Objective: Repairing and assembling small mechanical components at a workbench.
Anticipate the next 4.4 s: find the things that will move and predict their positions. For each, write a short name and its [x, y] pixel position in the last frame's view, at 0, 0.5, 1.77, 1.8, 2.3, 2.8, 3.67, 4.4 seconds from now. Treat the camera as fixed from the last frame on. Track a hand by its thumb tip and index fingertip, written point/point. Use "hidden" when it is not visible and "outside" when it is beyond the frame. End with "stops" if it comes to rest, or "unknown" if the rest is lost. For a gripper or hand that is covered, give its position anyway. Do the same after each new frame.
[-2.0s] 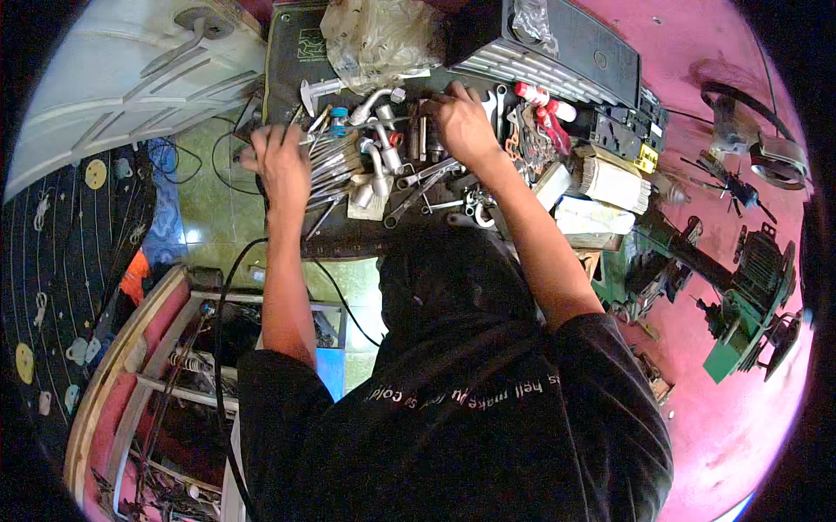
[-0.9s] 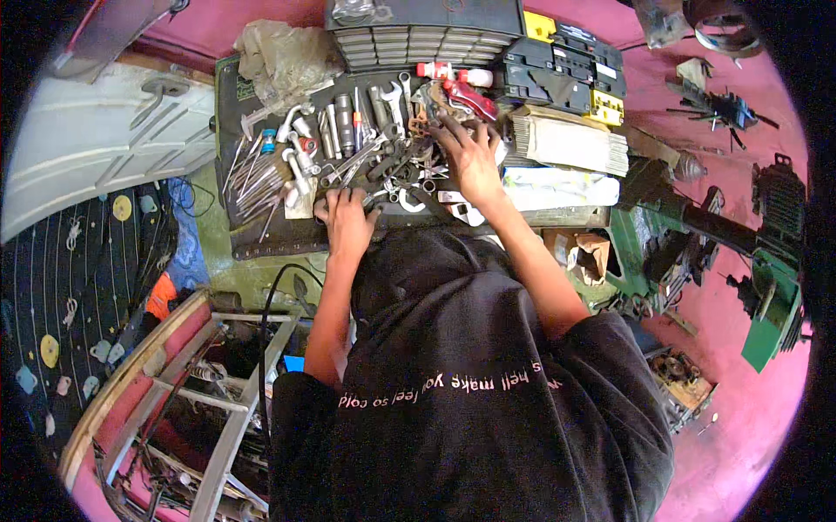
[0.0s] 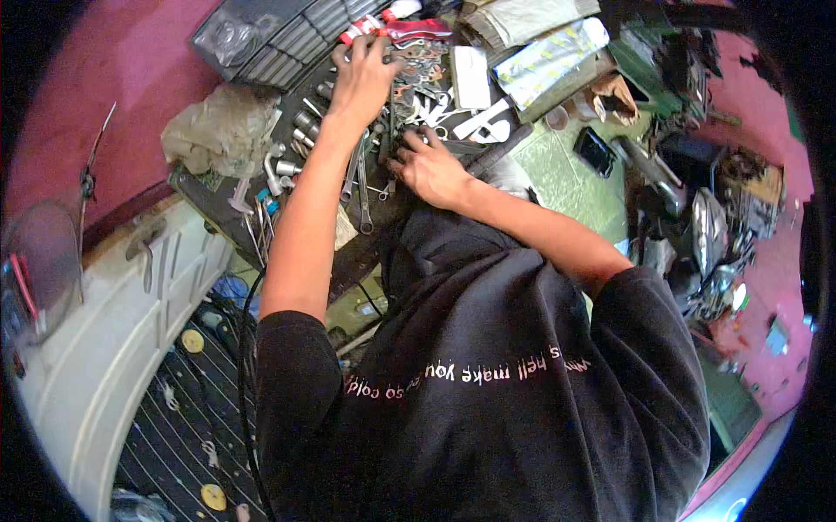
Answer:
thin metal rod: [392, 115] [378, 107] [489, 115] [496, 110] [574, 71] [604, 49] [609, 39] [607, 56]
long blue and yellow printed plastic packet: [551, 61] [551, 61] [551, 61] [551, 61] [551, 61] [556, 49] [575, 50] [578, 61]
left hand: [383, 70]/[403, 61] [360, 75]/[369, 69] [450, 157]/[446, 148] [460, 153]/[455, 144] [532, 91]/[527, 80] [514, 67]/[501, 56] [533, 73]/[530, 68] [549, 92]/[552, 86]
right hand: [404, 174]/[403, 166] [398, 173]/[395, 162] [533, 80]/[521, 71] [541, 81]/[527, 71] [618, 70]/[609, 61] [651, 72]/[647, 62] [652, 51]/[649, 42] [640, 55]/[631, 44]

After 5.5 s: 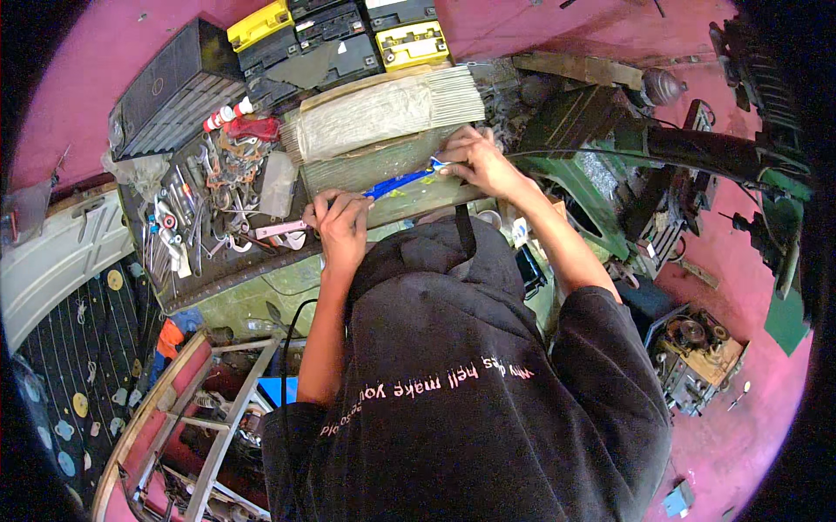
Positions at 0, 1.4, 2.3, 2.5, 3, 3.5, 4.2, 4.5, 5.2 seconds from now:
long blue and yellow printed plastic packet: [402, 183] [399, 183] [388, 176] [387, 177] [388, 174] [388, 158] [372, 109] stops
left hand: [364, 209]/[369, 202] [355, 198]/[357, 192] [338, 204]/[335, 196] [347, 211]/[343, 202] [347, 208]/[347, 197] [342, 190]/[343, 176] [323, 138]/[311, 110] [340, 152]/[325, 121] [342, 218]/[321, 194]
right hand: [448, 174]/[442, 163] [440, 176]/[445, 168] [456, 176]/[440, 151] [455, 173]/[432, 141] [454, 175]/[444, 166] [474, 168]/[467, 155] [442, 98]/[436, 56] [432, 122]/[417, 90] [439, 159]/[428, 124]

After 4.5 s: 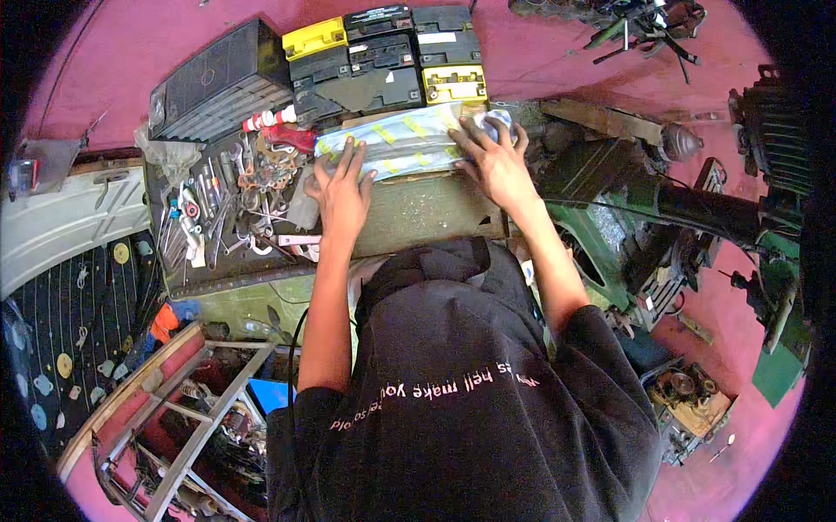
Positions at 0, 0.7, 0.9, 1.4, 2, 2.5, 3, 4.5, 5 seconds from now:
left hand: [372, 176]/[362, 145] [364, 239]/[348, 214] [348, 259]/[336, 242] [307, 263]/[297, 251] [257, 250]/[249, 238] [241, 238]/[237, 227] [257, 260]/[251, 247] [271, 237]/[278, 231] [267, 234]/[272, 227]
right hand: [462, 162]/[453, 129] [464, 198]/[458, 164] [460, 192]/[452, 163] [402, 212]/[395, 197] [305, 237]/[302, 221] [301, 257]/[303, 240] [315, 238]/[311, 232] [297, 252]/[285, 244] [285, 252]/[270, 239]

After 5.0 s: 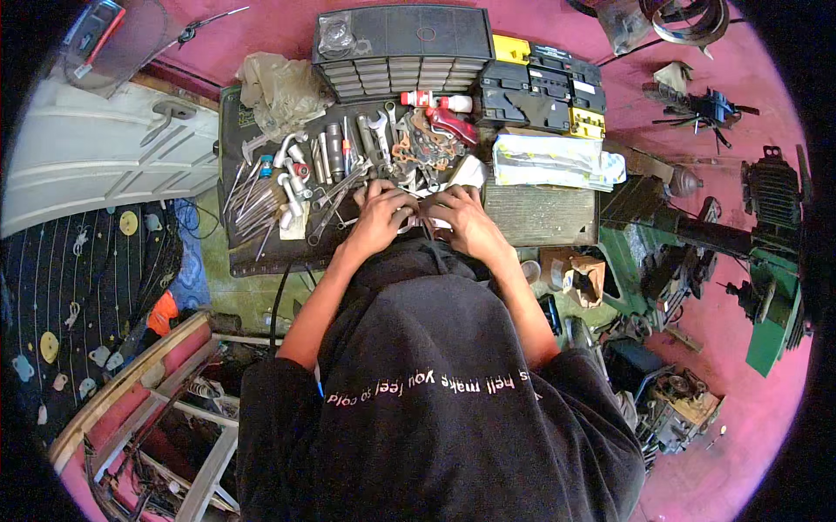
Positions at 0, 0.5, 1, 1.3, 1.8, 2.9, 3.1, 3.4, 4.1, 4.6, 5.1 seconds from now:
dark curved strip: [423, 213] [422, 206] [415, 203] [423, 195] [486, 165] [726, 50] hidden hidden outside [689, 2] [689, 2]
left hand: [408, 212]/[413, 206] [412, 213]/[413, 192] [400, 219]/[394, 195] [403, 214]/[396, 187] [466, 188]/[459, 152] [710, 56]/[713, 37] unknown
right hand: [438, 232]/[425, 216] [434, 217]/[428, 194] [435, 215]/[429, 189] [439, 210]/[438, 180] [480, 188]/[513, 162] [730, 70]/[741, 59] unknown

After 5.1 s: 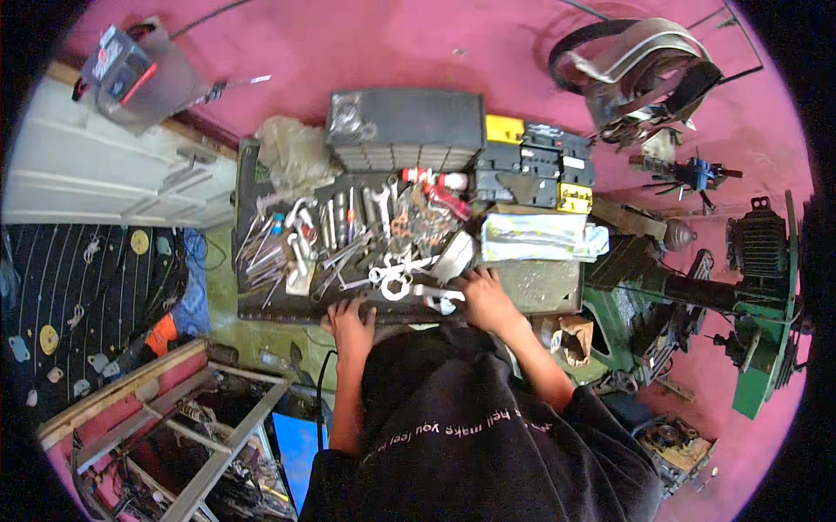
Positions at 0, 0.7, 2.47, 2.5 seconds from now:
dark curved strip: [374, 256] [366, 263] [593, 246] [602, 236]
left hand: [373, 312]/[364, 301] [361, 273]/[359, 254] [575, 236]/[587, 221] [585, 227]/[597, 213]
right hand: [457, 301]/[455, 281] [374, 269]/[372, 261] [593, 247]/[608, 231] [601, 241]/[617, 224]

